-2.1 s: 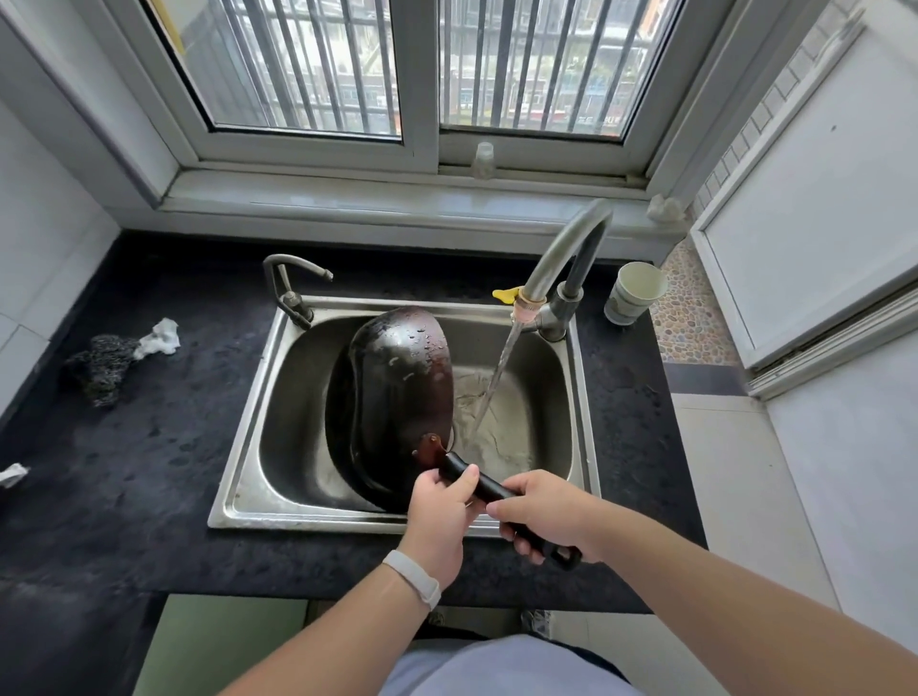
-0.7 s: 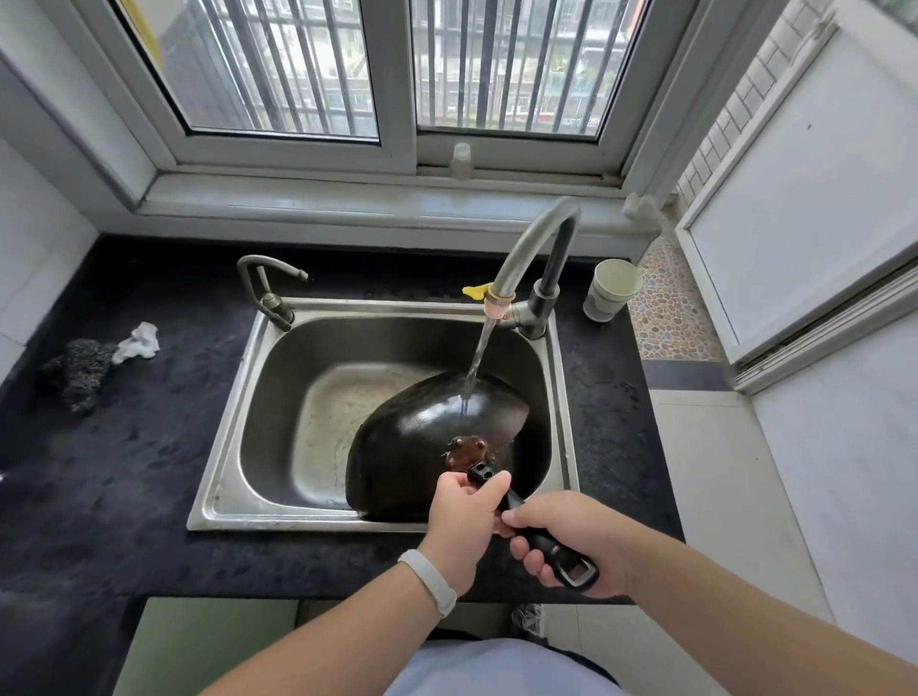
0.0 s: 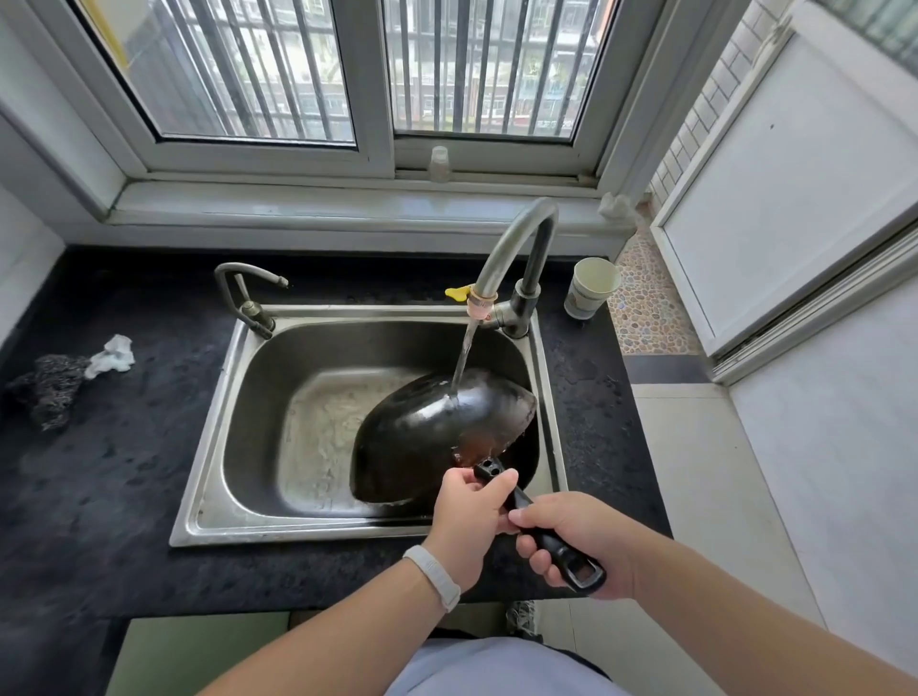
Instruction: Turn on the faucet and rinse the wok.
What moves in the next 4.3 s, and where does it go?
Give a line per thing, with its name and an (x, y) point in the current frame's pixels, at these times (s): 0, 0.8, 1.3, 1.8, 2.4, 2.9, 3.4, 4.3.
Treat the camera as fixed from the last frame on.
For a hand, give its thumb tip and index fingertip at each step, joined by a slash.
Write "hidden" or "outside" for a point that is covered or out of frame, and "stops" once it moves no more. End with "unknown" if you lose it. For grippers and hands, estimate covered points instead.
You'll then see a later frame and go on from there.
dark wok with black handle: (440, 435) (425, 453) (431, 464) (469, 454) (482, 437) (418, 437) (385, 431) (442, 432)
left hand: (514, 475)/(492, 475) (492, 513)/(473, 504) (503, 525)/(481, 514) (547, 522)/(520, 504) (561, 512)/(529, 493) (489, 496)/(465, 485) (458, 474)/(440, 469) (524, 479)/(493, 474)
right hand: (509, 522)/(495, 535) (478, 561)/(471, 562) (489, 580)/(477, 584) (549, 579)/(531, 575) (559, 574)/(541, 566) (488, 550)/(478, 546) (459, 526)/(450, 526) (519, 529)/(519, 534)

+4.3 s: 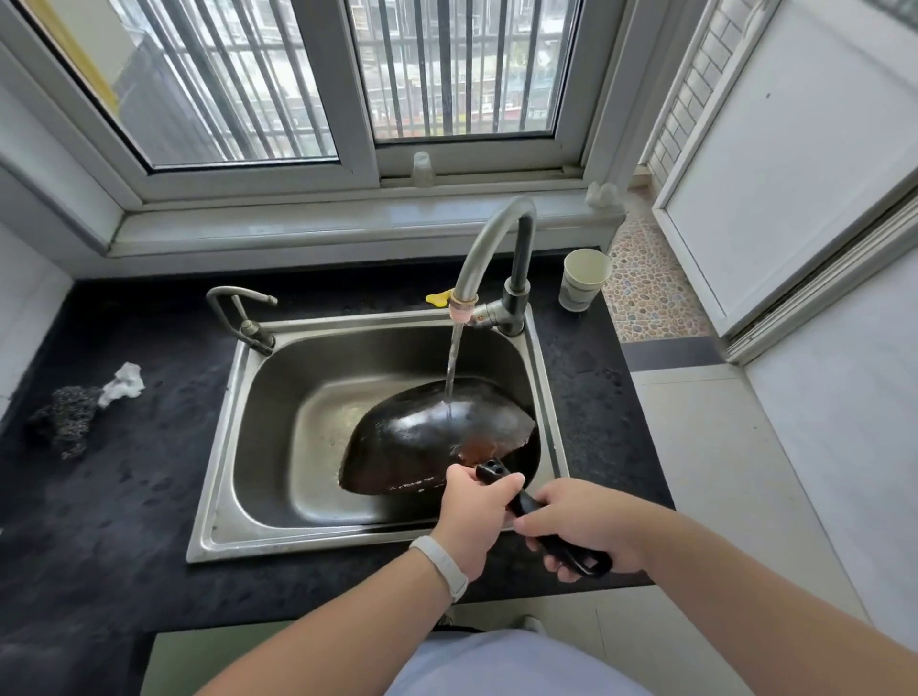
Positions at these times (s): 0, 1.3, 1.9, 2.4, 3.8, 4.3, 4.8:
dark wok with black handle: (436, 436) (452, 408) (456, 404) (468, 397) (386, 440) (420, 415) (437, 415)
left hand: (520, 478)/(491, 474) (557, 486)/(533, 477) (556, 483)/(536, 476) (560, 488)/(534, 472) (487, 493)/(473, 486) (510, 486)/(497, 475) (528, 501)/(507, 487)
right hand: (515, 528)/(516, 533) (558, 534)/(554, 507) (564, 533)/(562, 504) (566, 539)/(563, 514) (495, 543)/(496, 515) (515, 535)/(516, 515) (533, 551)/(532, 531)

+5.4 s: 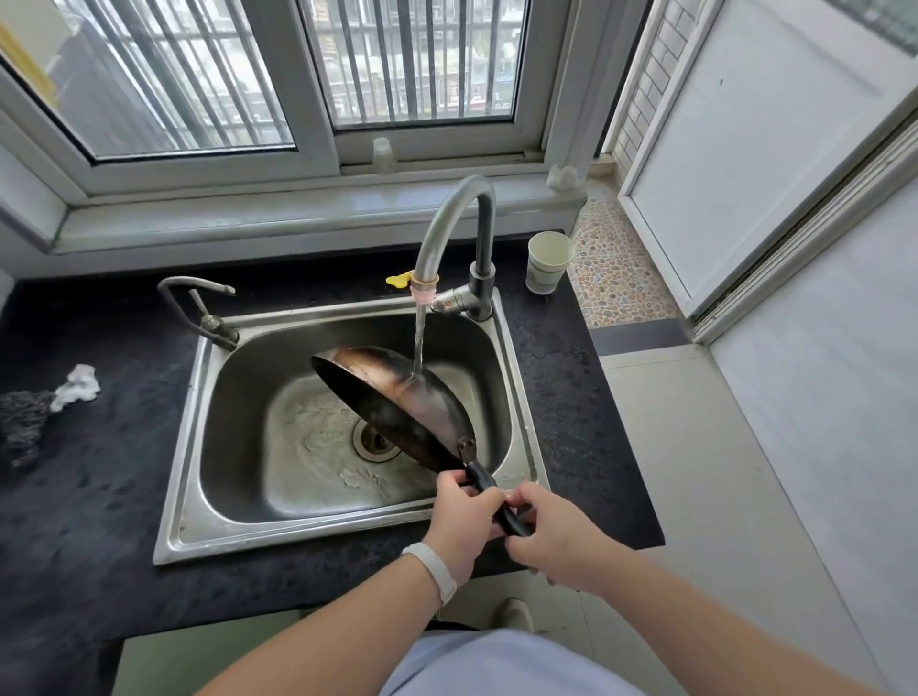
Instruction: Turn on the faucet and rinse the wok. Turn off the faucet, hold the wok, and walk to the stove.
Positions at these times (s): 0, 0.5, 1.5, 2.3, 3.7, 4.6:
dark wok with black handle: (397, 406) (344, 417) (279, 403) (301, 413) (341, 407) (311, 430)
left hand: (501, 495)/(476, 475) (450, 478)/(425, 466) (367, 463)/(352, 457) (377, 491)/(356, 479) (439, 457)/(412, 449) (443, 447)/(421, 454)
right hand: (509, 541)/(503, 513) (447, 522)/(448, 502) (417, 433)/(422, 416) (468, 337)/(444, 311) (465, 512)/(438, 477) (508, 515)/(447, 473)

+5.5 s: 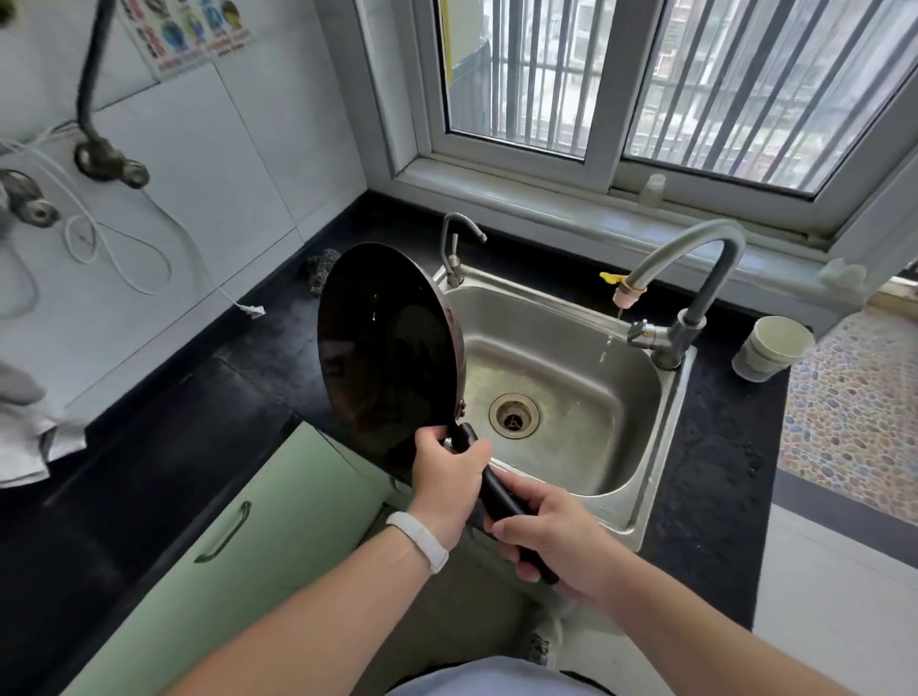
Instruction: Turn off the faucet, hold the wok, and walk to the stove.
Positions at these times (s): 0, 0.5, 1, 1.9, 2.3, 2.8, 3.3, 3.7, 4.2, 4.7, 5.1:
dark wok with black handle: (390, 356) (401, 374) (432, 372) (381, 366) (183, 482) outside hidden hidden hidden hidden hidden
left hand: (486, 443)/(457, 428) (482, 466)/(450, 451) (494, 481)/(461, 476) (492, 456)/(478, 441) (369, 538)/(353, 515) outside outside unknown
right hand: (492, 539)/(465, 471) (484, 551)/(473, 513) (492, 546)/(482, 530) (503, 520)/(479, 490) (397, 617)/(367, 592) outside outside unknown

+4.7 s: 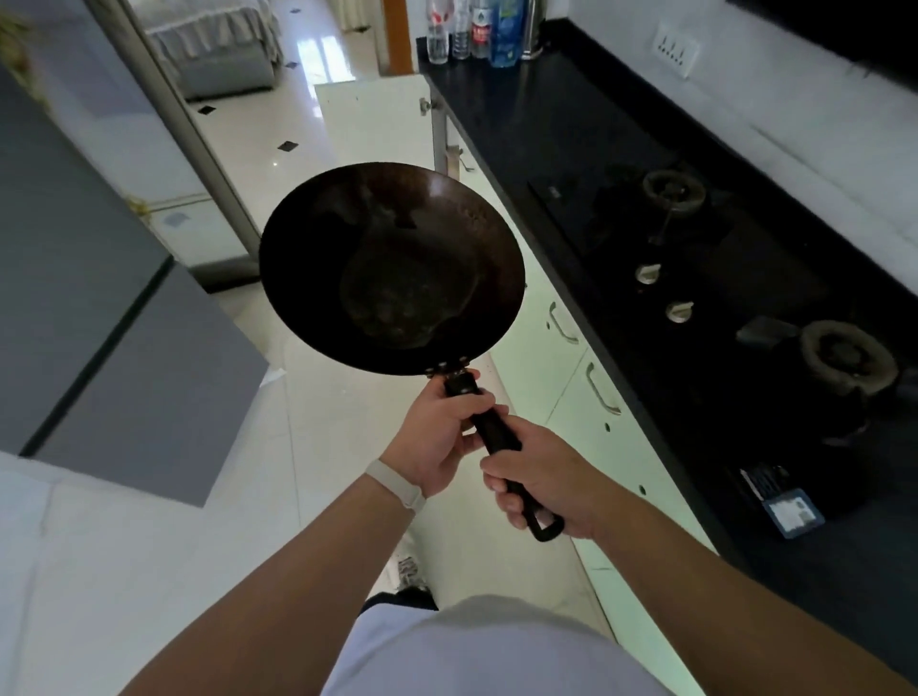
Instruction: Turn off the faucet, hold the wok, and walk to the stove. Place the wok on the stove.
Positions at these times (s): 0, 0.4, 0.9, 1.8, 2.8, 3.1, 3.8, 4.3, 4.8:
dark wok with black handle: (393, 270) (308, 158) (379, 83) (455, 19) (535, 33) (565, 42) (593, 60) stops
left hand: (494, 403)/(485, 378) (392, 272)/(392, 256) (433, 177)/(433, 169) (472, 93)/(477, 89) (498, 90)/(509, 94) (521, 96)/(533, 100) (534, 100)/(547, 109) (530, 88)/(540, 101) (516, 74)/(537, 80)
right hand: (483, 467)/(466, 433) (372, 314)/(364, 298) (419, 204)/(412, 193) (450, 105)/(454, 96) (466, 91)/(469, 92) (491, 95)/(493, 97) (504, 94)/(510, 97) (507, 80)/(512, 90) (523, 96)/(535, 104)

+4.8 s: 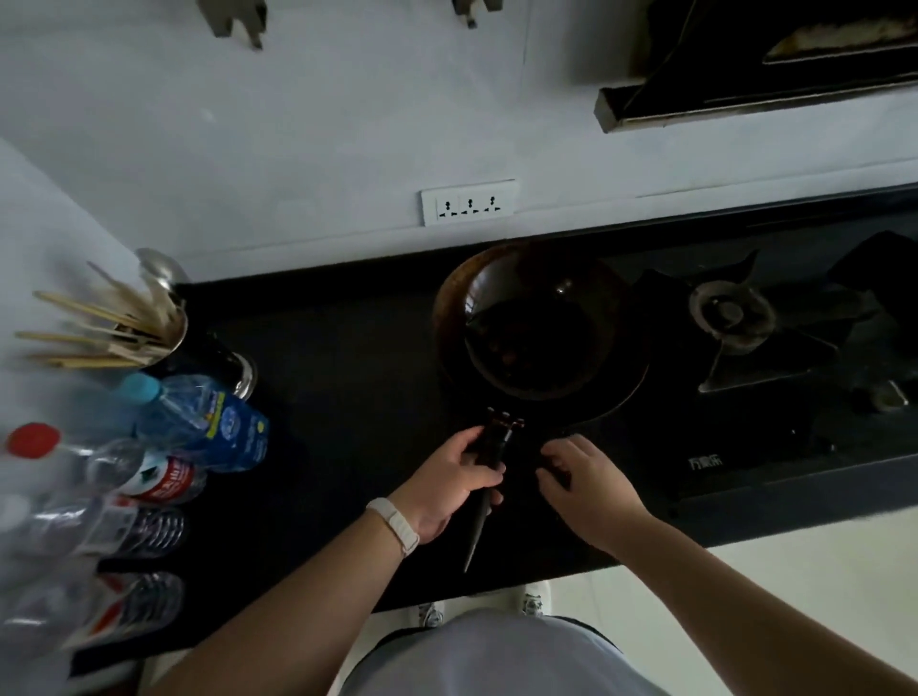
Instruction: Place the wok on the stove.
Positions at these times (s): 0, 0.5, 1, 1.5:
left hand: (501, 475)/(494, 430) (447, 469)/(439, 431) (399, 426)/(395, 394) (376, 393)/(379, 368)
right hand: (538, 470)/(539, 447) (475, 449)/(466, 417) (440, 421)/(441, 393) (419, 396)/(425, 367)

